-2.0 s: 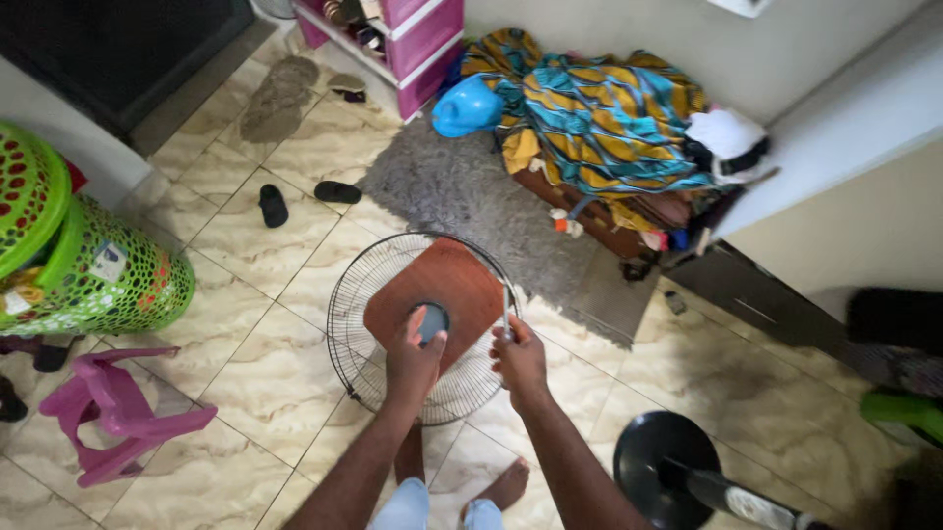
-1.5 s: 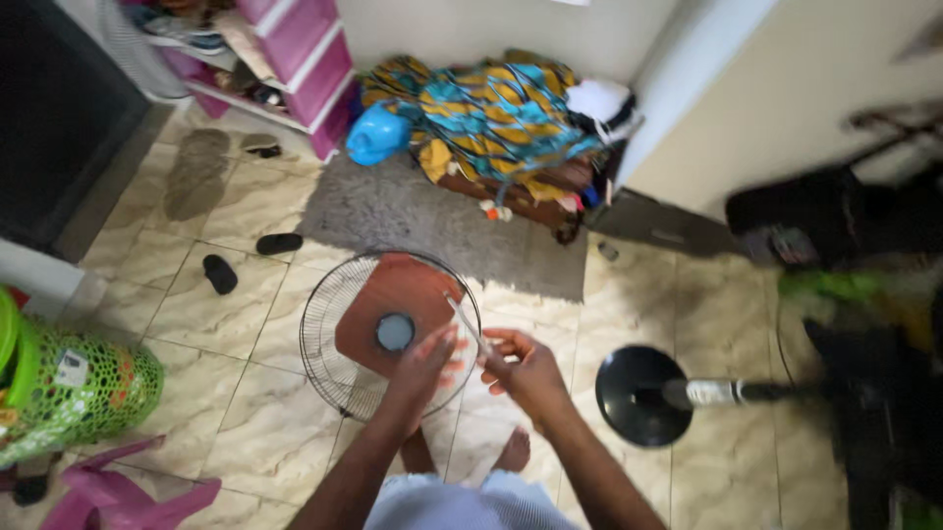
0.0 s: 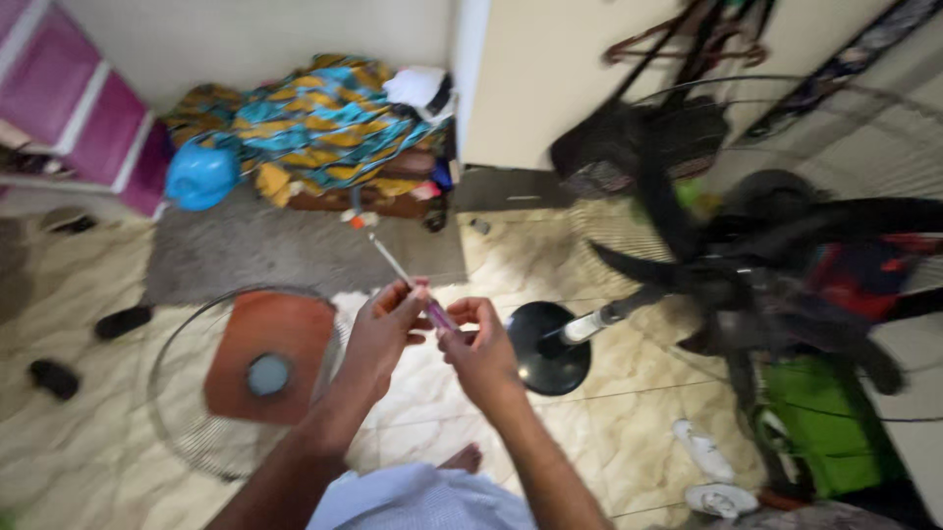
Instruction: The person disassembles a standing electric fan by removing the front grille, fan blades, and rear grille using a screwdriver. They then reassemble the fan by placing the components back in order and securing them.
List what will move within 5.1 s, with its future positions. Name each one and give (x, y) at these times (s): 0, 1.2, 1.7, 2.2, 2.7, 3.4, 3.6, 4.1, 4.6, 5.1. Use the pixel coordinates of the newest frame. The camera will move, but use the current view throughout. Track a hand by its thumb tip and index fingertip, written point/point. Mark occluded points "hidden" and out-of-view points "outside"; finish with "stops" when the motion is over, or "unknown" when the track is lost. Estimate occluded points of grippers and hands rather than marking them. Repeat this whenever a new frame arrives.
purple-handled screwdriver: (414, 286) (262, 388) (271, 376) (260, 377) (258, 372) (251, 359) (251, 359) hidden hidden hidden
left hand: (419, 292)/(428, 286) (266, 389)/(266, 387) (273, 379)/(263, 377) (252, 363)/(238, 366) (181, 306)/(189, 300) (403, 305)/(412, 292) (454, 287)/(460, 276) (557, 241)/(565, 239) (624, 201)/(644, 197) (650, 196)/(690, 153)
right hand: (440, 332)/(450, 313) (272, 362)/(278, 354) (245, 361)/(250, 357) (240, 342)/(237, 335) (199, 308)/(199, 298) (439, 320)/(437, 305) (485, 302)/(483, 289) (606, 260)/(607, 248) (625, 263)/(628, 256) (662, 257)/(631, 252)

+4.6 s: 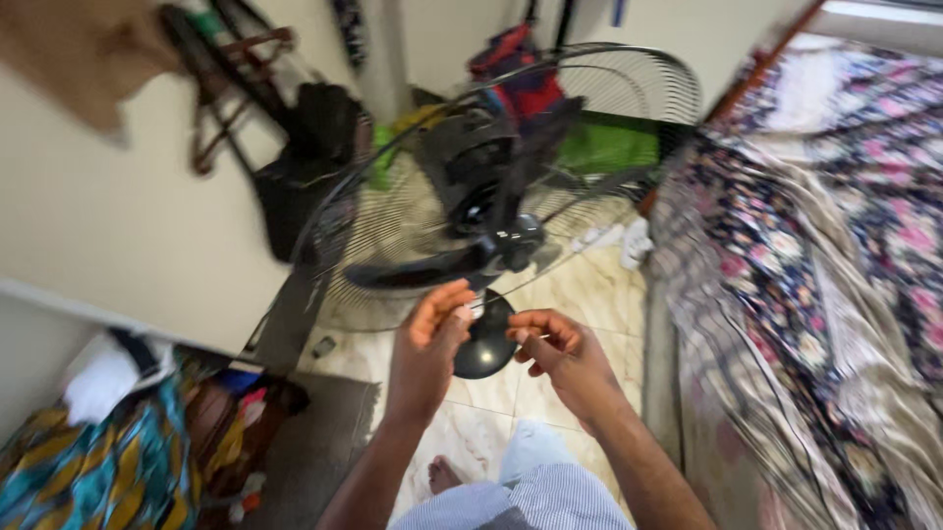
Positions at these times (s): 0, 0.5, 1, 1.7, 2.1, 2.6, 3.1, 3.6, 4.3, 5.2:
black five-blade fan propeller: (511, 240) (511, 240) (503, 275) (506, 275) (508, 279) (513, 274) (503, 277) stops
black blade cap knob: (519, 255) (519, 255) (546, 295) (549, 299) (542, 307) (546, 299) (539, 298) (538, 296) (535, 300) (545, 329)
left hand: (463, 312)/(462, 282) (485, 302)/(461, 245) (517, 288)/(487, 278) (508, 287)/(486, 285) (515, 290)/(490, 293) (511, 287)/(486, 284) (496, 286)/(471, 301) (495, 286)/(471, 302) (497, 288)/(469, 307) (497, 282)/(480, 291)
right hand: (522, 334)/(512, 322) (533, 297)/(507, 314) (526, 296)/(500, 321) (518, 308)/(509, 330) (534, 299)/(512, 326) (535, 299)/(514, 326) (534, 299)/(513, 323) (533, 294)/(502, 327) (535, 295)/(506, 320) (528, 315)/(508, 308)

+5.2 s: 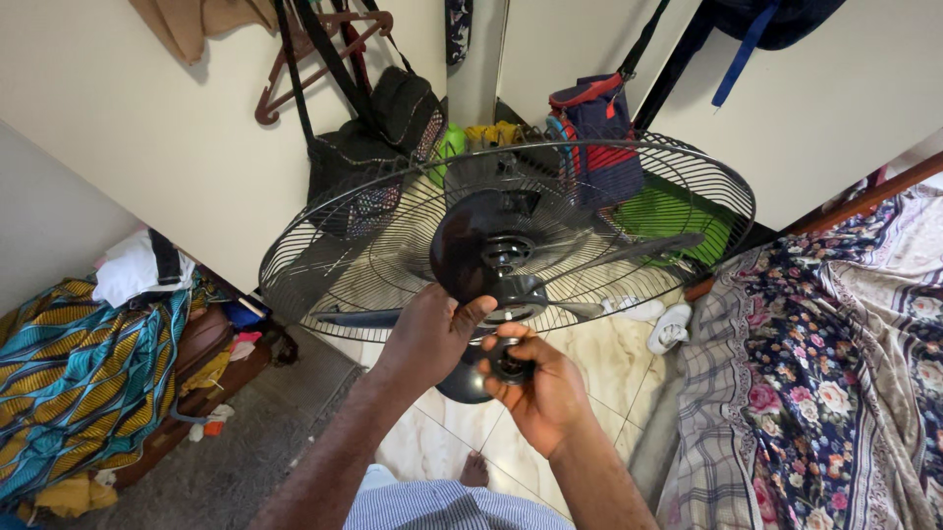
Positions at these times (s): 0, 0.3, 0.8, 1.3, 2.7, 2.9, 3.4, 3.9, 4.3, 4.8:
black five-blade fan propeller: (514, 294) (512, 299) (505, 306) (511, 309) (514, 316) (514, 319) (508, 322) (502, 332) (499, 347) (500, 367)
black blade cap knob: (510, 359) (555, 342) (551, 341) (549, 345) (560, 349) (559, 348) (552, 352) (548, 359) (551, 386) (553, 392)
left hand: (495, 301)/(478, 306) (499, 315)/(483, 293) (506, 339)/(480, 308) (508, 340)/(485, 312) (499, 344)/(487, 322) (498, 352)/(490, 326) (497, 350)/(488, 323) (492, 359)/(483, 319) (476, 374)/(491, 324) (419, 360)/(410, 338)
right hand: (519, 344)/(503, 331) (525, 333)/(545, 322) (520, 333)/(546, 304) (517, 335)/(538, 298) (524, 341)/(533, 318) (527, 345)/(536, 311) (521, 348)/(530, 314) (516, 357)/(521, 319) (532, 337)/(525, 320) (531, 356)/(522, 332)

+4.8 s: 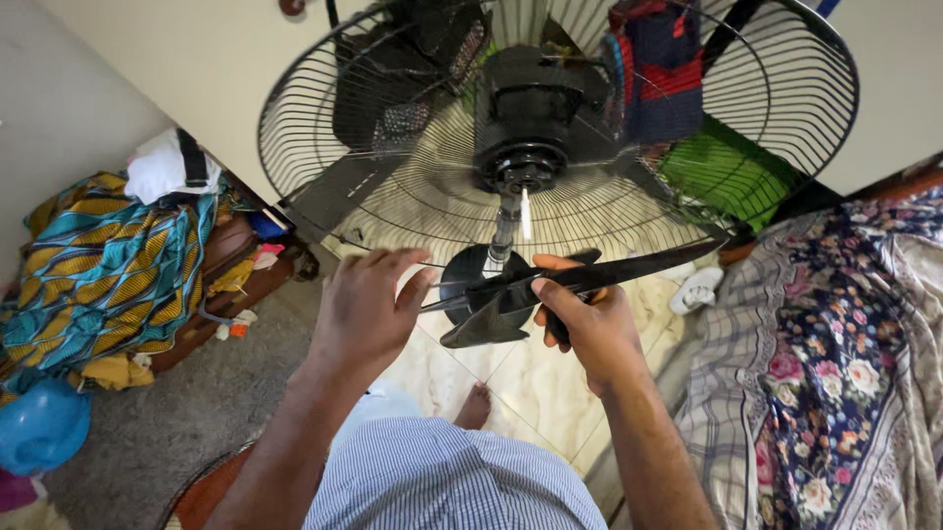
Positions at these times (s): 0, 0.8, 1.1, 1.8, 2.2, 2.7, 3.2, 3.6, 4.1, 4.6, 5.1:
black five-blade fan propeller: (508, 294) (491, 341) (465, 380) (445, 506) outside outside outside outside outside stops
black blade cap knob: (558, 324) (558, 363) (548, 414) (466, 509) outside outside outside outside outside stops
left hand: (427, 276)/(421, 255) (440, 364)/(434, 386) (418, 419)/(418, 423) outside outside outside outside outside outside outside outside
right hand: (541, 287)/(535, 263) (531, 328)/(524, 302) (532, 380)/(525, 381) outside/(453, 495) outside outside outside outside outside outside outside

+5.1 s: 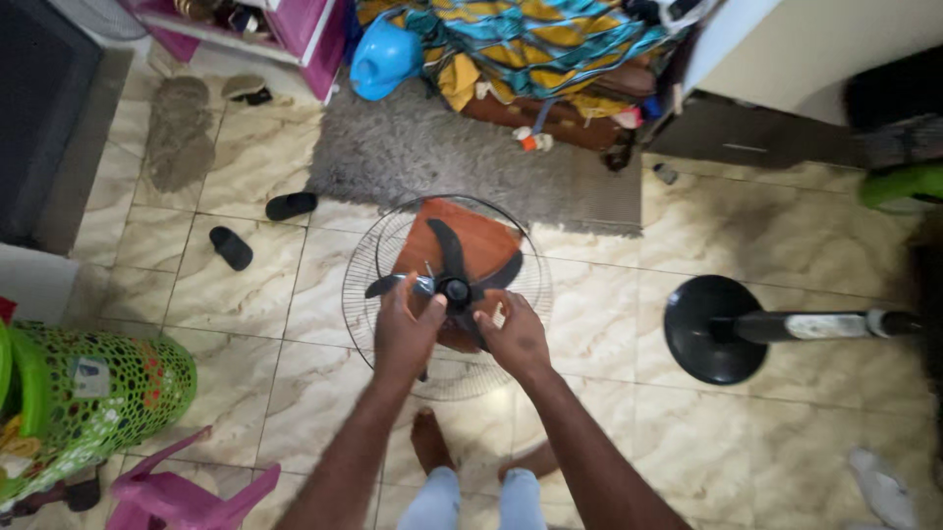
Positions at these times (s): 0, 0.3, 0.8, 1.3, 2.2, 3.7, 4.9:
left hand: (439, 299)/(412, 274) (496, 287)/(470, 257) (726, 366)/(692, 306) outside outside outside outside
right hand: (477, 314)/(491, 293) (532, 341)/(543, 313) (760, 397)/(760, 359) outside outside outside outside

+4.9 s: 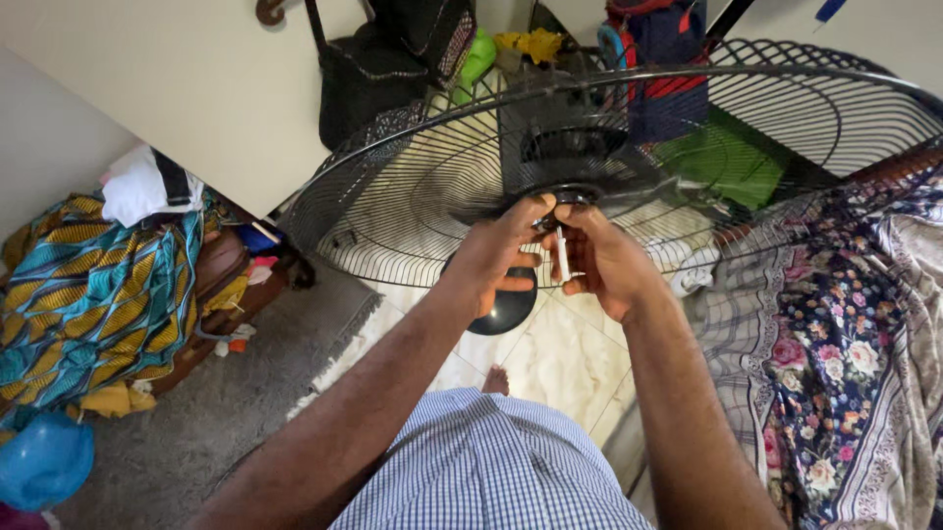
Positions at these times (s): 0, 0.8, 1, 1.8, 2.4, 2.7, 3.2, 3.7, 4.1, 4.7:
left hand: (542, 205)/(543, 221) (545, 201)/(552, 221) (548, 202)/(551, 228) (547, 202)/(554, 222) (544, 204)/(550, 223) (543, 196)/(547, 214) (537, 193)/(542, 210) stops
right hand: (570, 211)/(556, 235) (570, 213)/(582, 241) (595, 209)/(570, 235) (581, 216)/(592, 230) (634, 203)/(599, 227) (667, 175)/(618, 224) (626, 176)/(581, 229) (634, 189)/(590, 228) (572, 200)/(568, 218) (542, 219)/(579, 208)

